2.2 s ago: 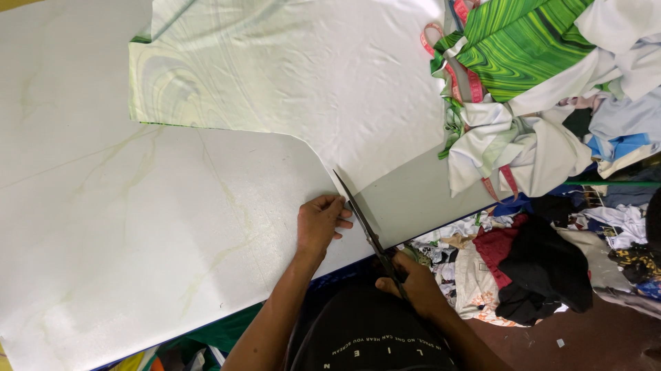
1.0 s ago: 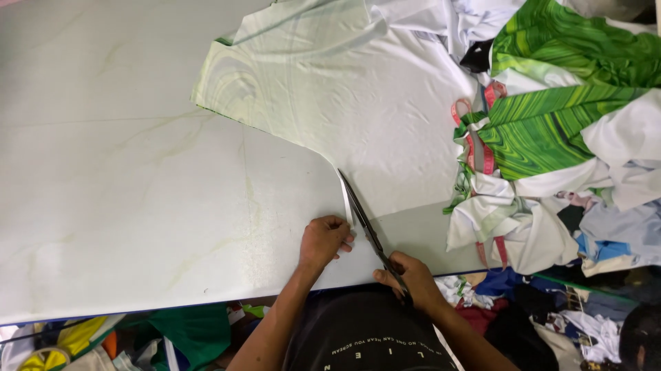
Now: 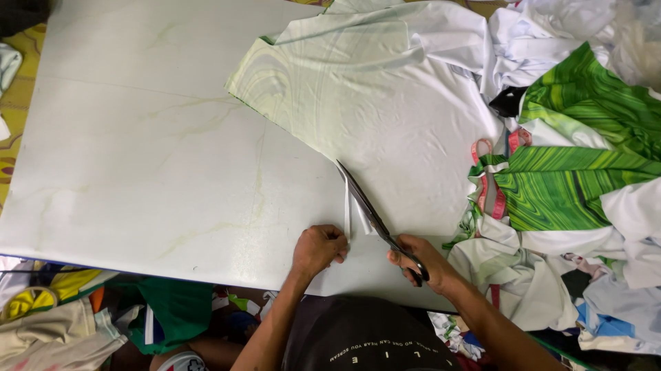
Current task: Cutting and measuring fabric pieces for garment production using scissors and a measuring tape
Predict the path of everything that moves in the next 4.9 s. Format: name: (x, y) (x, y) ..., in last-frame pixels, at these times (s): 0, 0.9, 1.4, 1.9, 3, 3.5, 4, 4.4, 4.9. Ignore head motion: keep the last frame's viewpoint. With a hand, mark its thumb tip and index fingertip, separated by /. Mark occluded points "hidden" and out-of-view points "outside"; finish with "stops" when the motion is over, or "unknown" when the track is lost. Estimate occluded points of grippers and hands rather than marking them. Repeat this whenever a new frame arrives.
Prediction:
black tailor's scissors: (383, 229) (386, 224) (438, 218) (503, 221) (485, 212) stops
white and pale green marbled fabric panel: (372, 111) (376, 112) (371, 113) (329, 158) (286, 142) (280, 107) (270, 57) (308, 92) (300, 94)
left hand: (344, 242)/(345, 245) (344, 243)/(345, 246) (368, 238)/(359, 225) (203, 254)/(205, 257) (168, 74)/(168, 72) unknown
right hand: (383, 250)/(399, 259) (387, 254)/(405, 255) (427, 251)/(441, 250) (477, 256)/(507, 234) (391, 42)/(388, 44) unknown

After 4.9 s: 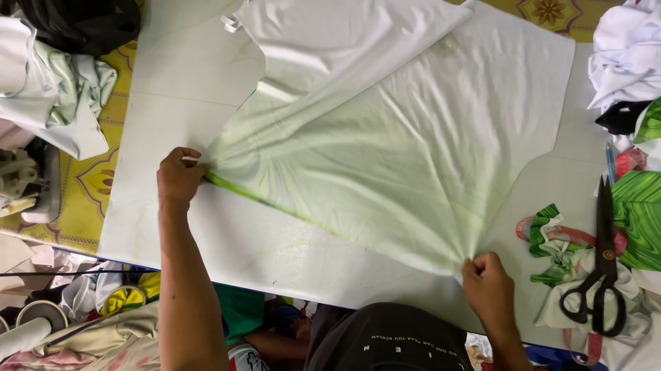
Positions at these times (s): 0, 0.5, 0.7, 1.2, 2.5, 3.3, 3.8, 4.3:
white and pale green marbled fabric panel: (387, 124) (389, 132) (391, 119) (392, 133) (392, 145) (391, 157) (401, 164) (404, 158)
left hand: (203, 167)/(199, 157) (265, 114)/(268, 96) (278, 109)/(272, 88) (214, 165)/(205, 153) (210, 200)/(209, 195) (210, 206)/(207, 209) (213, 203)/(209, 208) (219, 201)/(212, 204)
right hand: (467, 260)/(473, 269) (468, 273)/(482, 262) (470, 280)/(485, 269) (468, 288)/(480, 278) (484, 302)/(495, 291) (482, 304)/(493, 287) stops

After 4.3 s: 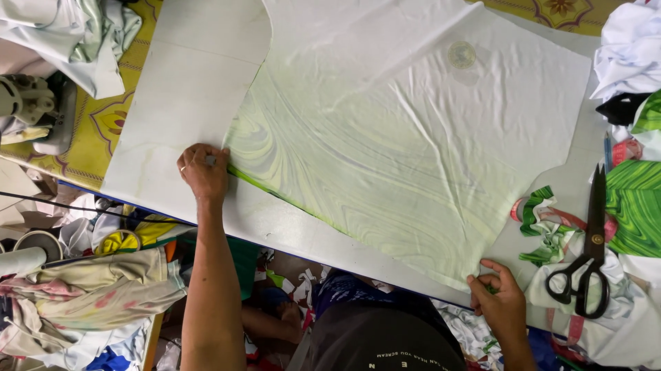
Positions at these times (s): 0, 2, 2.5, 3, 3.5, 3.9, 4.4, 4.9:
black tailor's scissors: (595, 242) (603, 247) (619, 278) (571, 353) (542, 341) (541, 339) (531, 329) (555, 342)
white and pale green marbled fabric panel: (408, 118) (426, 171) (426, 171) (426, 171) (433, 180) stops
left hand: (224, 152)/(218, 155) (571, 361)/(573, 344) (458, 319)/(450, 290) (458, 307)/(457, 302) (464, 295)/(468, 301) (461, 291)/(466, 299) (461, 294)/(464, 299) (455, 298)/(455, 298)
right hand: (471, 276)/(479, 263) (569, 288)/(594, 279) (610, 319)/(612, 321) outside outside/(561, 359) outside/(568, 358) (558, 367)/(574, 350) outside/(591, 364)

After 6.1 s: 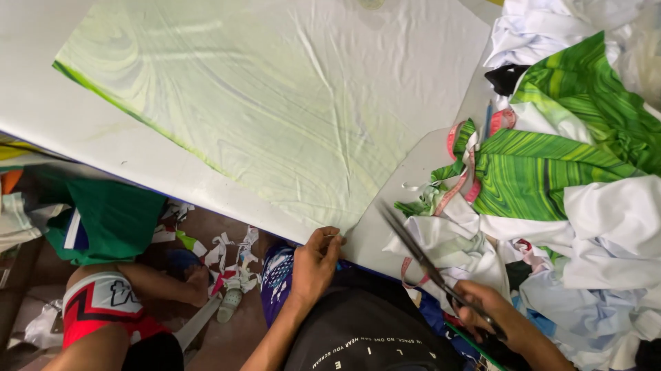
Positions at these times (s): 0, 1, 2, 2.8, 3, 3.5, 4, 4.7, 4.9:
black tailor's scissors: (436, 274) (386, 273) (377, 264) (345, 246) (345, 245) (327, 235) (313, 224) (289, 208) (290, 207)
white and pale green marbled fabric panel: (289, 72) (290, 84) (293, 86) (293, 76) (292, 74) (284, 71) (281, 60) (276, 55) (275, 54)
left hand: (338, 238)/(337, 234) (327, 243)/(326, 238) (326, 246)/(327, 240) (324, 249)/(326, 243) (324, 248)/(324, 243) (305, 235)/(302, 230) (262, 200)/(256, 198) stops
right hand: (461, 306)/(458, 310) (407, 310)/(416, 297) (393, 305)/(409, 283) (359, 282)/(383, 272) (358, 280)/(385, 269) (338, 269)/(364, 262) (328, 258)/(348, 257) (300, 245)/(331, 236) (301, 244)/(330, 232)

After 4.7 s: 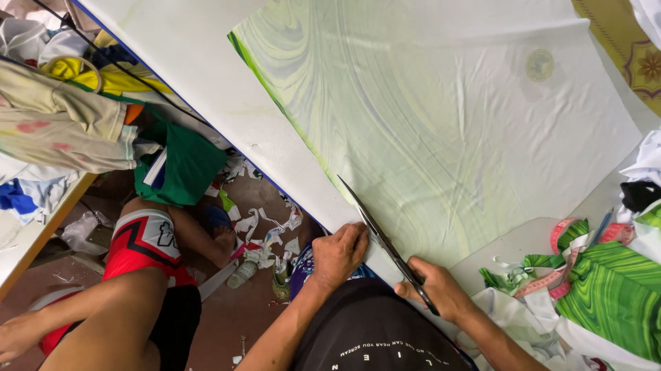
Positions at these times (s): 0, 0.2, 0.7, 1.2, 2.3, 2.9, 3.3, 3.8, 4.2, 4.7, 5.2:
black tailor's scissors: (387, 245) (386, 244) (378, 226) (366, 211) (347, 190) (341, 173) (333, 160) (321, 143) (311, 132) (298, 114) (284, 95)
white and pale green marbled fabric panel: (444, 108) (443, 106) (443, 100) (441, 97) (437, 81) (434, 85) (438, 86) (437, 85) (439, 86) (440, 87) (443, 91)
left hand: (365, 229)/(362, 227) (365, 229)/(362, 227) (364, 228)/(362, 225) (350, 206)/(343, 197) (311, 150)/(308, 151) (309, 153)/(308, 155) stops
right hand: (392, 287)/(419, 287) (388, 283)/(420, 284) (377, 263)/(408, 263) (364, 242)/(385, 246) (348, 226)/(376, 227) (339, 204)/(358, 210) (330, 190)/(350, 197) (321, 165)/(339, 178) (311, 156)/(332, 169) (298, 135)/(321, 150) (284, 113)/(309, 130)

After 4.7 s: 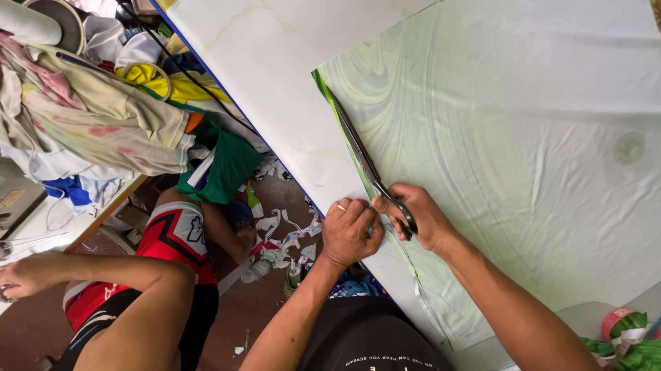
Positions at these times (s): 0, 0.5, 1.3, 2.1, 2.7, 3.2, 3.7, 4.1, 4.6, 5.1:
black tailor's scissors: (372, 173) (362, 154) (444, 199) (469, 307) (363, 178) (363, 162) (359, 161) (355, 149) (352, 143) (501, 264)
white and pale green marbled fabric panel: (514, 157) (515, 158) (513, 164) (513, 164) (506, 158) (492, 151) (490, 154) (490, 150) (494, 147) (506, 150)
thin green and white fabric strip: (377, 211) (377, 213) (326, 221) hidden hidden hidden hidden hidden hidden hidden
left hand: (374, 217)/(371, 220) (374, 217)/(372, 217) (319, 240)/(316, 243) (323, 150)/(320, 143) (321, 104)/(321, 96) (318, 91)/(320, 84) (320, 92)/(319, 83) (317, 87)/(318, 85) (318, 91)/(318, 89) (321, 74)/(307, 67)
right hand: (370, 197)/(388, 212) (361, 175)/(380, 192) (445, 229)/(443, 245) (471, 341)/(470, 344) (371, 206)/(378, 219) (369, 195)/(383, 208) (354, 200)/(391, 204) (353, 186)/(371, 192) (349, 177)/(367, 187) (462, 284)/(466, 298)

